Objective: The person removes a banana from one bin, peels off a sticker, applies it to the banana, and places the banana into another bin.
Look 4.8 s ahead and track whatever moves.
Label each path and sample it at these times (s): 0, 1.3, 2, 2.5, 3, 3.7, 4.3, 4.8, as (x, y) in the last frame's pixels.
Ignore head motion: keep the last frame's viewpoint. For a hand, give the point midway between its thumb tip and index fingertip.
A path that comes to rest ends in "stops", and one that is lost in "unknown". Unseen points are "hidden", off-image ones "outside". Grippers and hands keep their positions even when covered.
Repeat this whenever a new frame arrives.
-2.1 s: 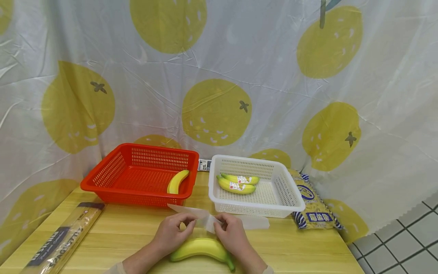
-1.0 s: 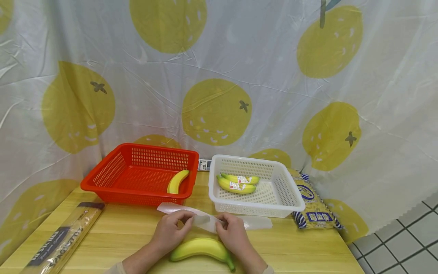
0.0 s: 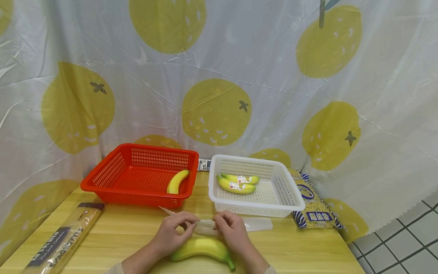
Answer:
banana label sticker: (205, 224) (202, 241) stops
left hand: (192, 226) (192, 241) (191, 244) (190, 244) (191, 244) (194, 244) stops
right hand: (209, 221) (203, 240) (202, 245) (202, 244) (201, 243) stops

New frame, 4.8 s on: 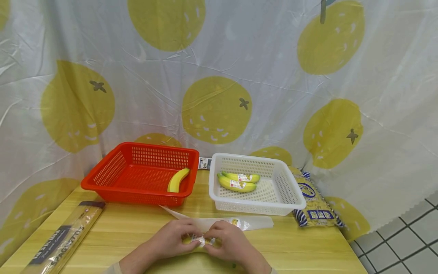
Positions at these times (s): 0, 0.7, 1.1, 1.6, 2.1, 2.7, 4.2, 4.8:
yellow banana with green tips: (203, 244) (203, 244) (202, 245) (203, 244) (213, 251) (237, 242) (236, 191) (235, 192)
banana label sticker: (203, 240) (203, 239) (202, 239) (203, 240) (212, 248) (239, 241) (238, 190) (237, 190)
left hand: (197, 242) (194, 242) (194, 243) (190, 246) (202, 206) (209, 197) stops
right hand: (199, 244) (203, 244) (200, 243) (205, 246) (216, 254) (243, 247) (241, 196) (241, 193)

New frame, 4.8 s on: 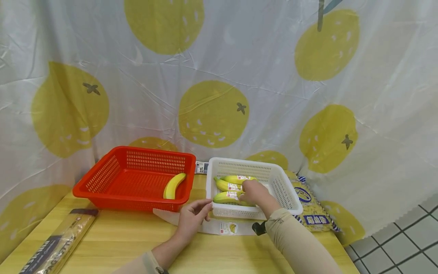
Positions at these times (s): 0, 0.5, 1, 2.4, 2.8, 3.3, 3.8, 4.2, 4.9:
yellow banana: (172, 183) (172, 183) (172, 183) (170, 181) (167, 180) (161, 167) (142, 183) (127, 234) (194, 252)
left hand: (207, 204) (208, 204) (169, 180) (160, 196) (158, 193) (151, 175) (120, 197) (97, 246) (171, 256)
right hand: (238, 198) (225, 196) (225, 199) (178, 200) (177, 201) (177, 201) (177, 201) (179, 202) (231, 217)

